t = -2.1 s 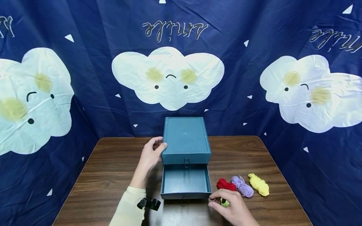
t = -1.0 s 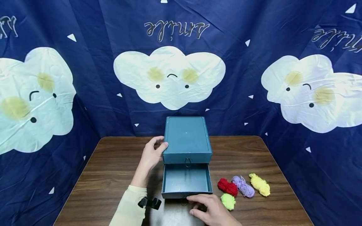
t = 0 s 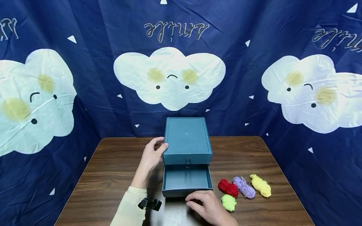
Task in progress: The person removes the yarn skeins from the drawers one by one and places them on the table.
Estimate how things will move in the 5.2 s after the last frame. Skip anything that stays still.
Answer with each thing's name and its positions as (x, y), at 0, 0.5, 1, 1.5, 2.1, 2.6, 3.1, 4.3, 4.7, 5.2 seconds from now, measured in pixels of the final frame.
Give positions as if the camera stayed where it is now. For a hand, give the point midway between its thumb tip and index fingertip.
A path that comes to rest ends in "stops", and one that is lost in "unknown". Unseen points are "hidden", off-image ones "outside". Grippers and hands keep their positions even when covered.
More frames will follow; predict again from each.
teal plastic drawer: (187, 183) (187, 179) (187, 175) (187, 171) stops
right hand: (182, 204) (180, 196) (180, 188) (180, 182) (181, 177) (183, 177) (186, 180) (180, 184) stops

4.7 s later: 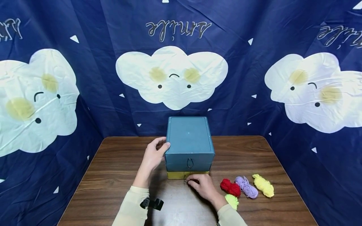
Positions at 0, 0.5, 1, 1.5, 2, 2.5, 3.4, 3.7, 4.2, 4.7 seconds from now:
yellow plastic drawer: (188, 175) (188, 177) (188, 181) (189, 185) stops
right hand: (182, 182) (182, 184) (182, 194) (183, 201) (182, 204) (183, 205) (192, 190) (193, 185) (191, 182) (189, 184)

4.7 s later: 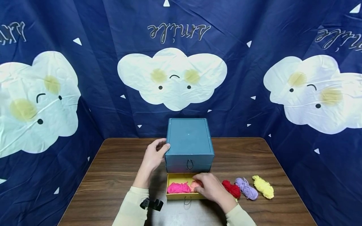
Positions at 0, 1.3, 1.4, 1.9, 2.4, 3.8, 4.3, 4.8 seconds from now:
peach yarn skein: (198, 186) (198, 186) (198, 185) (199, 182) (207, 180) (244, 195) (247, 202) (248, 206)
right hand: (189, 184) (192, 182) (192, 182) (196, 178) (206, 177) (244, 192) (246, 198) (245, 201)

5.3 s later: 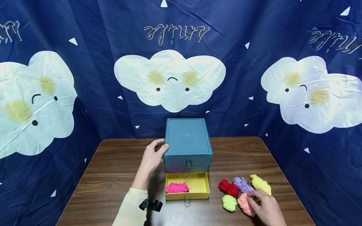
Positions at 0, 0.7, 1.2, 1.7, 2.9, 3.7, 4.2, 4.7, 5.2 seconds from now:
right hand: (243, 199) (238, 191) (220, 187) (203, 187) (183, 187) (177, 189) (176, 191) stops

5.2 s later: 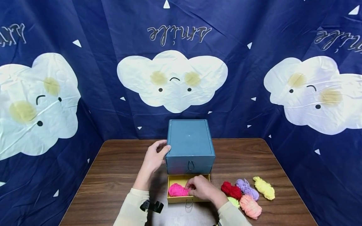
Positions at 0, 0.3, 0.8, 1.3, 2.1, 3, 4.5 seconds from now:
hot pink yarn skein: (179, 190) (180, 190) (184, 186) (189, 186) (209, 183) (241, 188) (269, 208)
right hand: (182, 194) (185, 193) (187, 190) (192, 186) (214, 186) (248, 191) (277, 212)

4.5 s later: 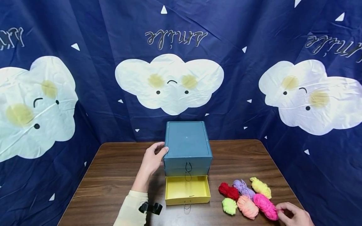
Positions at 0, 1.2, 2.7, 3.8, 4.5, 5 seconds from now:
right hand: (273, 212) (273, 215) (239, 198) (204, 204) (194, 206) (190, 210)

